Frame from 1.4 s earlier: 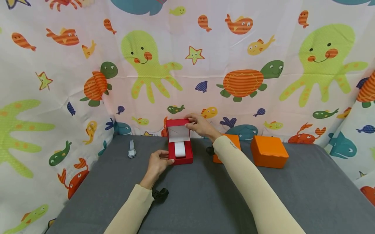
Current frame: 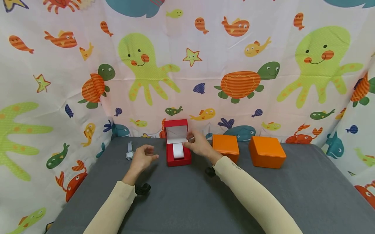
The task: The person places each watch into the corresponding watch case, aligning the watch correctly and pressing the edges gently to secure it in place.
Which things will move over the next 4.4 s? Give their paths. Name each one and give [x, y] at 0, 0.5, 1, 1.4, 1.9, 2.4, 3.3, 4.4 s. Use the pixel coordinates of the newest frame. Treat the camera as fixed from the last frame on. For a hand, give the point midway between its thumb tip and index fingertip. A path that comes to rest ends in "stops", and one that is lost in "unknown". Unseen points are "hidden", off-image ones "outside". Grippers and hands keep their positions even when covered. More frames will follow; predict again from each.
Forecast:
gray-blue digital watch: [129, 154] [130, 153] [131, 153] [130, 154] [131, 154] [132, 152] [164, 150] [186, 153]
white watch cushion: [178, 151] [178, 151] [177, 151] [178, 150] [178, 150] [178, 151] [187, 153] [196, 156]
left hand: [158, 151] [144, 150] [138, 152] [134, 154] [135, 154] [136, 152] [167, 149] [188, 152]
right hand: [186, 139] [181, 150] [180, 151] [178, 151] [179, 150] [179, 149] [188, 153] [197, 155]

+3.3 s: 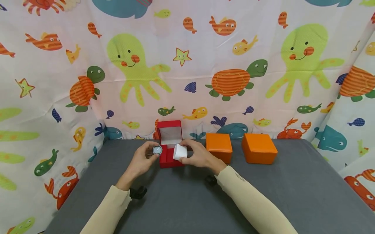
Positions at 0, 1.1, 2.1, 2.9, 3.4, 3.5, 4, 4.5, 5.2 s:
gray-blue digital watch: [157, 150] [178, 152] [183, 152] [183, 157] [185, 158] [185, 158] [185, 159] [182, 157] [181, 157]
white watch cushion: [180, 153] [189, 155] [189, 152] [186, 157] [185, 158] [185, 158] [184, 158] [182, 159] [182, 160]
left hand: [160, 149] [181, 151] [184, 152] [182, 156] [185, 156] [185, 157] [188, 159] [185, 157] [184, 156]
right hand: [181, 152] [190, 154] [190, 152] [190, 155] [189, 156] [189, 156] [189, 156] [187, 157] [185, 158]

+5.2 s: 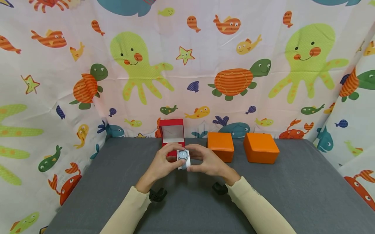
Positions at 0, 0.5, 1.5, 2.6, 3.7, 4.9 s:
gray-blue digital watch: [183, 156] [182, 154] [173, 147] [173, 148] [173, 152] [173, 152]
white watch cushion: [183, 159] [183, 158] [174, 149] [173, 150] [173, 153] [173, 153]
left hand: [186, 155] [183, 155] [174, 148] [173, 149] [167, 154] [167, 153]
right hand: [187, 157] [187, 156] [177, 148] [176, 148] [177, 123] [180, 146]

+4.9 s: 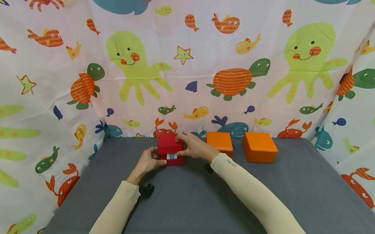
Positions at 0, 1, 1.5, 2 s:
left hand: [166, 154] [165, 154] [167, 149] [168, 147]

